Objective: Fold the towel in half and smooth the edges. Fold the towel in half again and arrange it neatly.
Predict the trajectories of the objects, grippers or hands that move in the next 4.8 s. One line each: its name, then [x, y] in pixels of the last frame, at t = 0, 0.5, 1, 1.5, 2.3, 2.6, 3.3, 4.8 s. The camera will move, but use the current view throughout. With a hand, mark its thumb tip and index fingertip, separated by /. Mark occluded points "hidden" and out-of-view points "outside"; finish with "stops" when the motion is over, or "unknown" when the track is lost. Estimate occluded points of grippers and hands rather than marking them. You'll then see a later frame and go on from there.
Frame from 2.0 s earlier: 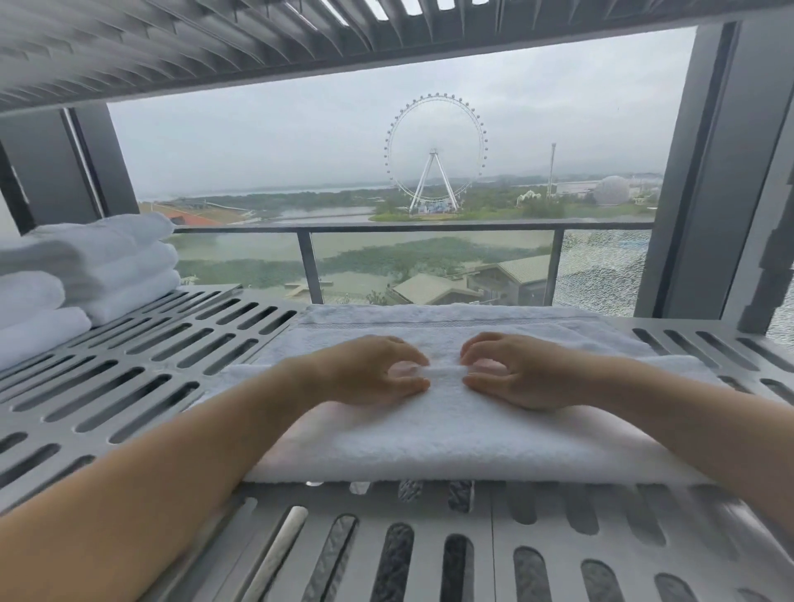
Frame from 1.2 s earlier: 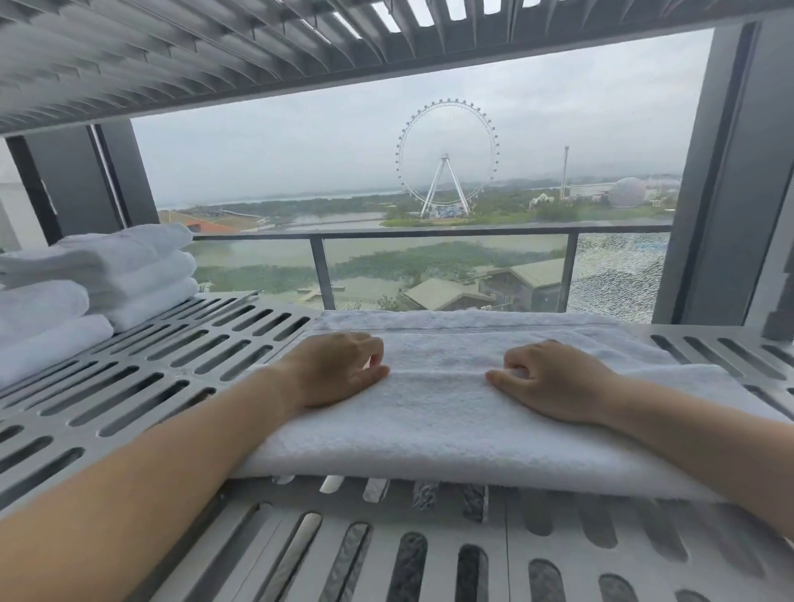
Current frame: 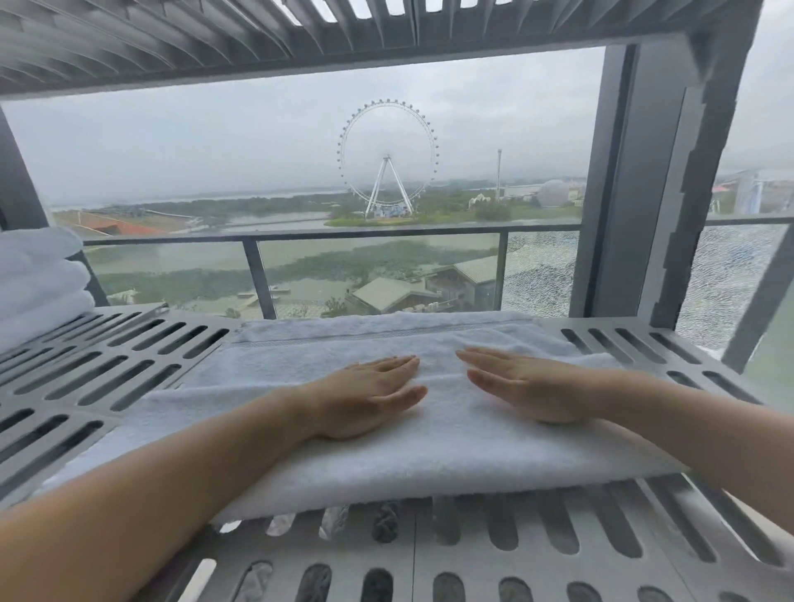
white towel: [409, 403] [399, 416] [398, 414] [391, 409] [372, 427] [380, 453] [377, 455] [387, 363]
left hand: [422, 391]/[421, 358] [391, 375]/[383, 348] [362, 328]/[372, 322] [360, 336]/[356, 324] [288, 355]/[270, 337] [227, 456]/[242, 427] [228, 503]/[226, 471] [481, 376]/[486, 357]
right hand: [467, 374]/[451, 348] [413, 375]/[407, 348] [420, 327]/[408, 317] [417, 336]/[396, 312] [474, 327]/[454, 329] [492, 422]/[467, 414] [484, 442]/[468, 419] [564, 375]/[518, 359]

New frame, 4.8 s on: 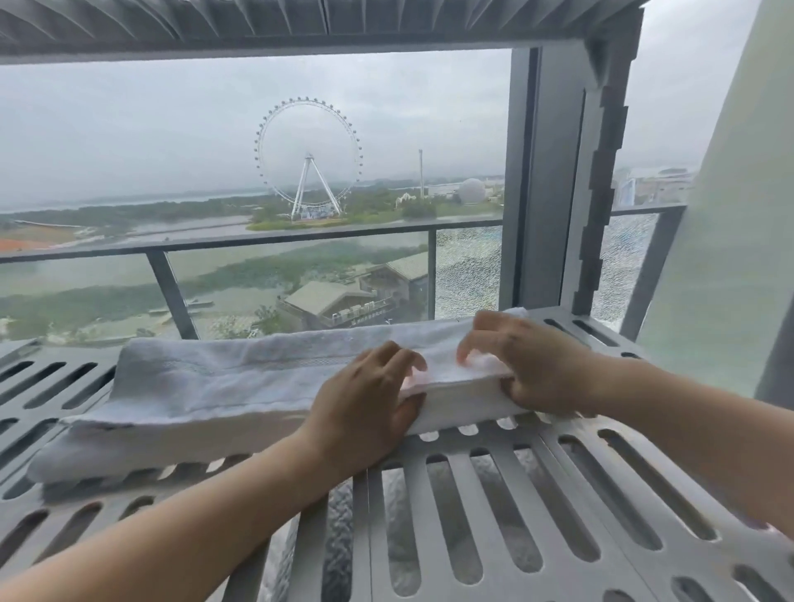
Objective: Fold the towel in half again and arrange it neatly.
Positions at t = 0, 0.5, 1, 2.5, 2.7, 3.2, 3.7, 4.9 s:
white towel: [323, 385] [345, 385] [346, 387] [332, 380] [361, 376] [354, 377] [354, 381] [358, 389]
left hand: [424, 386]/[428, 365] [452, 377]/[447, 385] [497, 366]/[486, 333] [226, 412]/[231, 390] [212, 423]/[225, 404] [160, 399]/[191, 378] [133, 432]/[170, 425] [262, 381]/[265, 349]
right hand: [504, 373]/[460, 362] [494, 356]/[487, 352] [489, 339]/[483, 339] [369, 406]/[373, 393] [271, 410]/[260, 386] [278, 407]/[275, 404] [286, 421]/[247, 423] [299, 371]/[290, 345]

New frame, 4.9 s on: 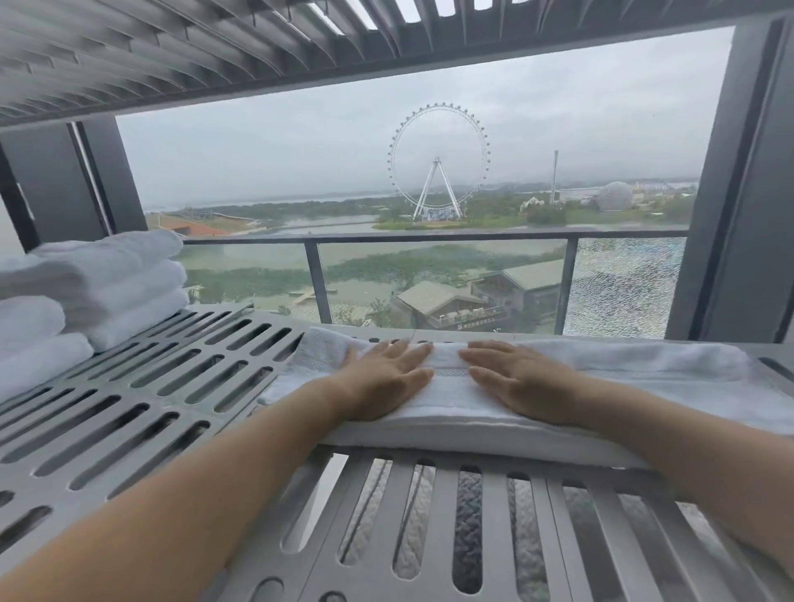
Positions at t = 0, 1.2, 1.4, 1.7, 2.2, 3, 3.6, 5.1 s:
white towel: [521, 395] [507, 399] [507, 400] [511, 400] [504, 402] [502, 392] [519, 391] [526, 396]
left hand: [430, 368]/[429, 339] [571, 394]/[563, 355] [569, 395]/[563, 355] [622, 443]/[610, 411] [617, 430]/[601, 414] [584, 426]/[563, 407] [435, 427]/[411, 401] [452, 379]/[440, 345]
right hand: [466, 365]/[454, 339] [632, 371]/[610, 349] [623, 373]/[595, 345] [626, 403]/[598, 375] [661, 436]/[652, 419] [644, 423]/[580, 396] [433, 417]/[468, 414] [484, 367]/[474, 343]

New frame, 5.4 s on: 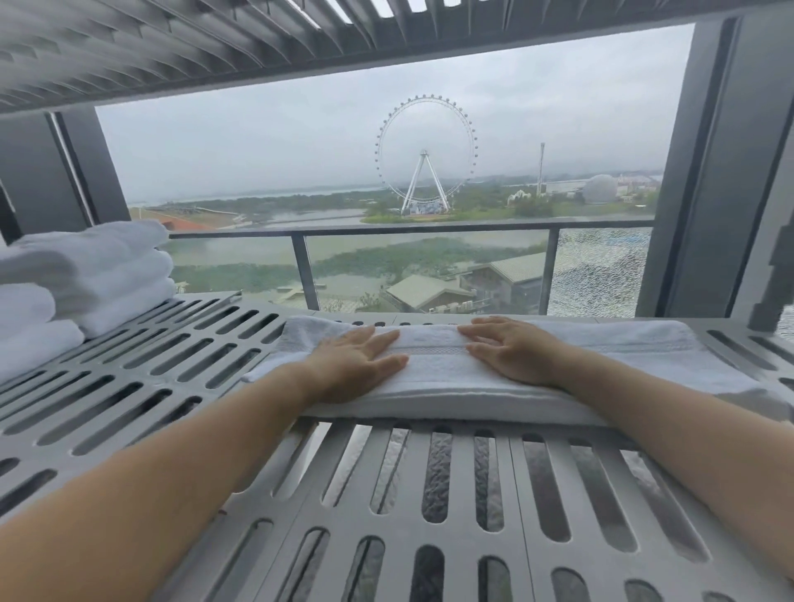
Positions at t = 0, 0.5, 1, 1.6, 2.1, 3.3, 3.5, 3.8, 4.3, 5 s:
white towel: [496, 366] [485, 368] [456, 370] [485, 368] [565, 346] [584, 359] [585, 370] [586, 371] [605, 387] [576, 394]
left hand: [404, 358]/[398, 329] [309, 390]/[313, 350] [271, 389]/[295, 354] [325, 336]/[313, 349] [596, 327]/[607, 304] [500, 366]/[481, 336] [475, 363]/[487, 315] [501, 381]/[487, 320] [539, 378]/[556, 351] [573, 365]/[562, 340]
right hand: [464, 342]/[453, 325] [400, 355]/[396, 348] [291, 396]/[316, 378] [465, 368]/[476, 374] [645, 385]/[661, 402] [622, 350]/[590, 341] [657, 384]/[635, 395] [660, 409]/[649, 408] [634, 373]/[615, 366] [595, 323]/[576, 327]

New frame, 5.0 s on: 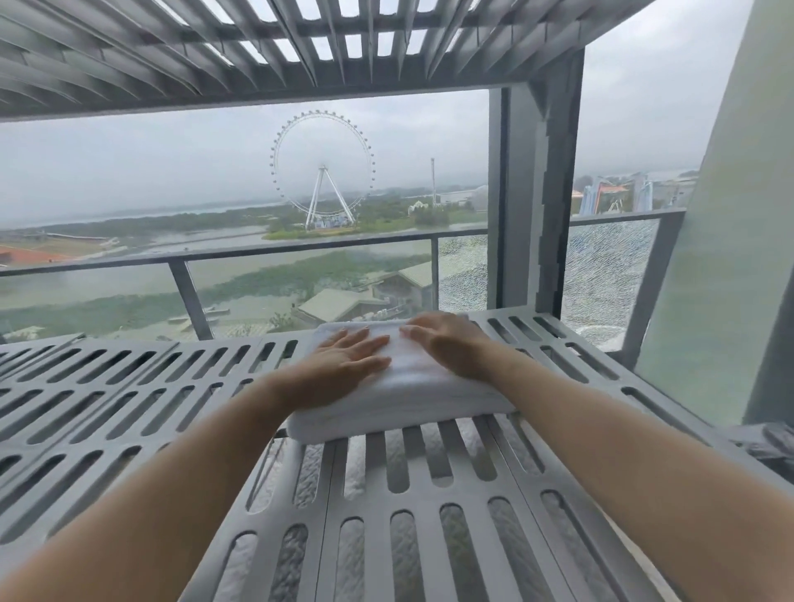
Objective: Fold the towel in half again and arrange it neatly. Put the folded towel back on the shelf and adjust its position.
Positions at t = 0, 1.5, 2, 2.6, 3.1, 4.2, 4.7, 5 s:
white towel: [397, 382] [399, 363] [399, 365] [409, 365] [414, 363] [418, 378] [398, 381] [384, 371]
left hand: [387, 359]/[390, 340] [374, 402]/[400, 350] [361, 389]/[391, 341] [344, 387]/[375, 340] [337, 385]/[376, 339] [402, 342]/[417, 324] [392, 356]/[393, 335] [344, 390]/[353, 360]
right hand: [402, 323]/[398, 328] [441, 398]/[428, 346] [470, 372]/[438, 340] [475, 367]/[457, 356] [483, 361]/[462, 355] [421, 338]/[417, 320] [389, 340]/[386, 337] [378, 412]/[364, 361]

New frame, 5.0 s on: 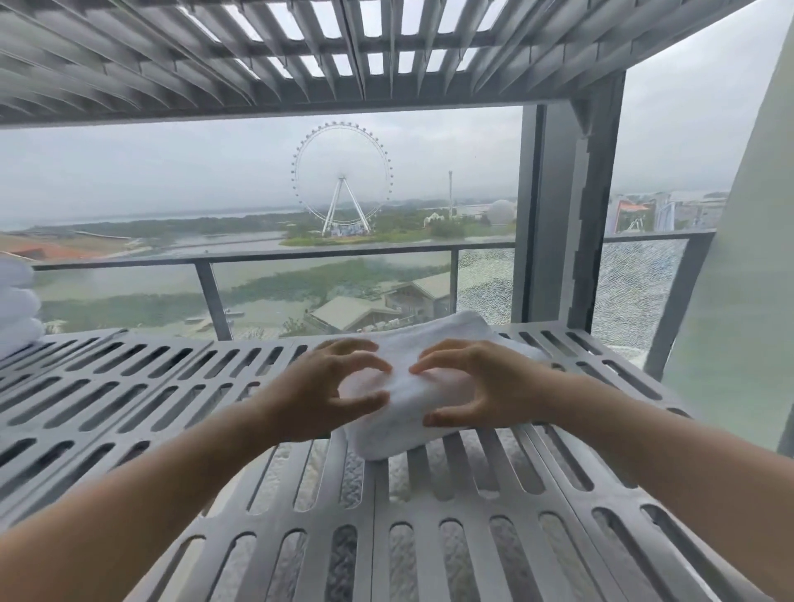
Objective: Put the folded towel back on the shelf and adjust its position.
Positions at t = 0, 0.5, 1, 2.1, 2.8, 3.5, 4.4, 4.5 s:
white towel: [428, 379] [427, 377] [408, 395] [391, 383] [382, 381] [374, 401] [283, 536] [153, 573]
left hand: [390, 396]/[396, 367] [365, 455]/[386, 378] [389, 401]/[404, 374] [293, 398]/[332, 359] [339, 430]/[355, 366] [360, 444]/[387, 399] outside/[225, 526] outside/[72, 571]
right hand: [424, 420]/[406, 368] [428, 431]/[401, 378] [445, 423]/[422, 384] [453, 406]/[408, 371] [452, 399]/[430, 358] [428, 448]/[407, 393] [372, 564]/[338, 485] [286, 601]/[244, 519]

